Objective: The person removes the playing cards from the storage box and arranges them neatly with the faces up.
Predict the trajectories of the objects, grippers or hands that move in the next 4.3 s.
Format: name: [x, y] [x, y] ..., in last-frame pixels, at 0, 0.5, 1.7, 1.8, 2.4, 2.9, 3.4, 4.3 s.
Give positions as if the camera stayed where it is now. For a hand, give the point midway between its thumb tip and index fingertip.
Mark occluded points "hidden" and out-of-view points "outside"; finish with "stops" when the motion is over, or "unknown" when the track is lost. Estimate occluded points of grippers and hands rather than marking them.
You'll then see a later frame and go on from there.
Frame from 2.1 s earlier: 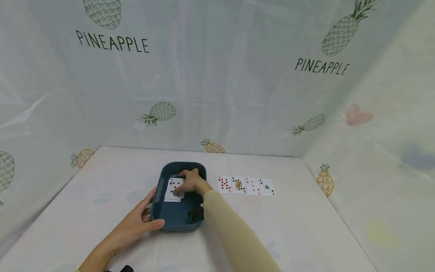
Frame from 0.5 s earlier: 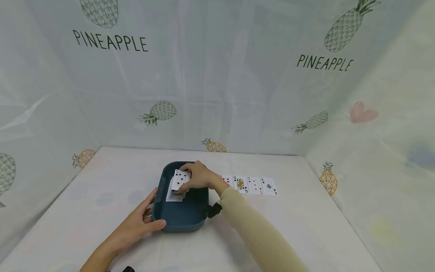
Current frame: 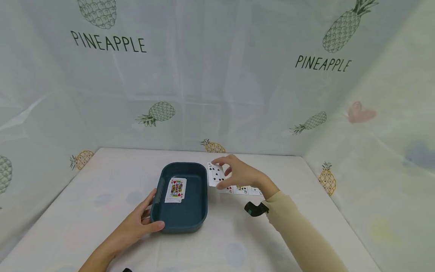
seven of spades playing card: [216, 175] [260, 180] [283, 189] stops
right hand: [214, 177] [259, 183] [286, 193] [285, 193] [285, 192] [272, 174] [205, 161] [173, 184]

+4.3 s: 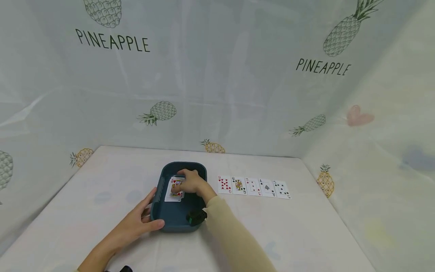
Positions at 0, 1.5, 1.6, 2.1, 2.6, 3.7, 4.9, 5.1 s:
king of hearts playing card: [176, 187] [176, 186] [177, 186] [175, 185] [203, 178] [230, 205] stops
right hand: [174, 183] [175, 189] [175, 189] [173, 187] [202, 181] [228, 208] [227, 208] [223, 200]

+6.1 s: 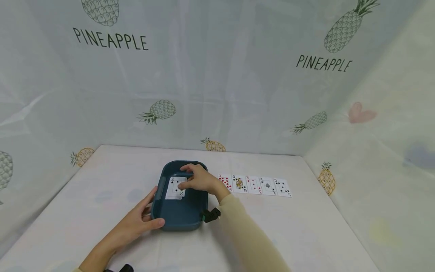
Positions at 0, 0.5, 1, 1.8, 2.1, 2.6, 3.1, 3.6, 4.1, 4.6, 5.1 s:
two of spades playing card: [176, 188] [175, 188] [176, 188] [175, 186] [176, 185] [177, 179] [193, 178] [223, 187] [241, 199] [243, 206] [244, 206]
right hand: [178, 180] [176, 183] [178, 186] [178, 188] [177, 187] [177, 182] [194, 180] [225, 191] [243, 202] [246, 209] [246, 209]

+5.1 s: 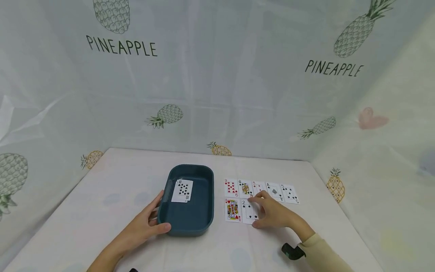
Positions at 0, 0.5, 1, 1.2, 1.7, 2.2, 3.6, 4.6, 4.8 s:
black ten playing card: [183, 190] [183, 190] [183, 190] [183, 190] [182, 191] [182, 190] [189, 183] [262, 203] [268, 210]
right hand: [252, 215] [229, 192] [185, 183] [180, 178] [182, 186] [180, 189] [187, 185] [262, 207] [267, 211]

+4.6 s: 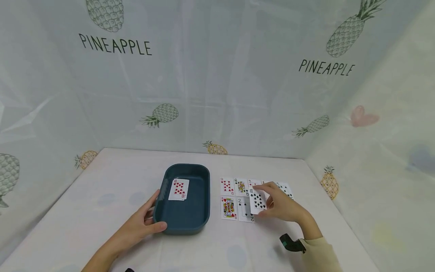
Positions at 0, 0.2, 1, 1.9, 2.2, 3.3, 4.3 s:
black ten playing card: [258, 201] [263, 207] [263, 211] stops
right hand: [258, 205] [263, 209] [263, 215] [262, 214] [262, 214] [184, 170] [174, 186]

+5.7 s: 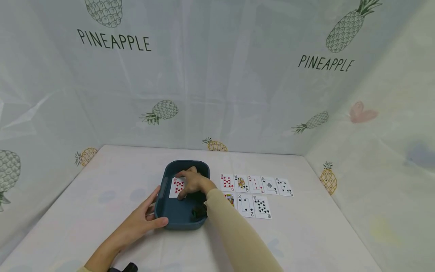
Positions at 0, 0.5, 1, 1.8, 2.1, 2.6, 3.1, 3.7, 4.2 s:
ten of hearts playing card: [178, 187] [178, 185] [186, 179] [247, 193] [270, 199] [278, 206] stops
right hand: [175, 189] [174, 188] [183, 181] [246, 195] [269, 202] [278, 210] [278, 212] [273, 205] [235, 181]

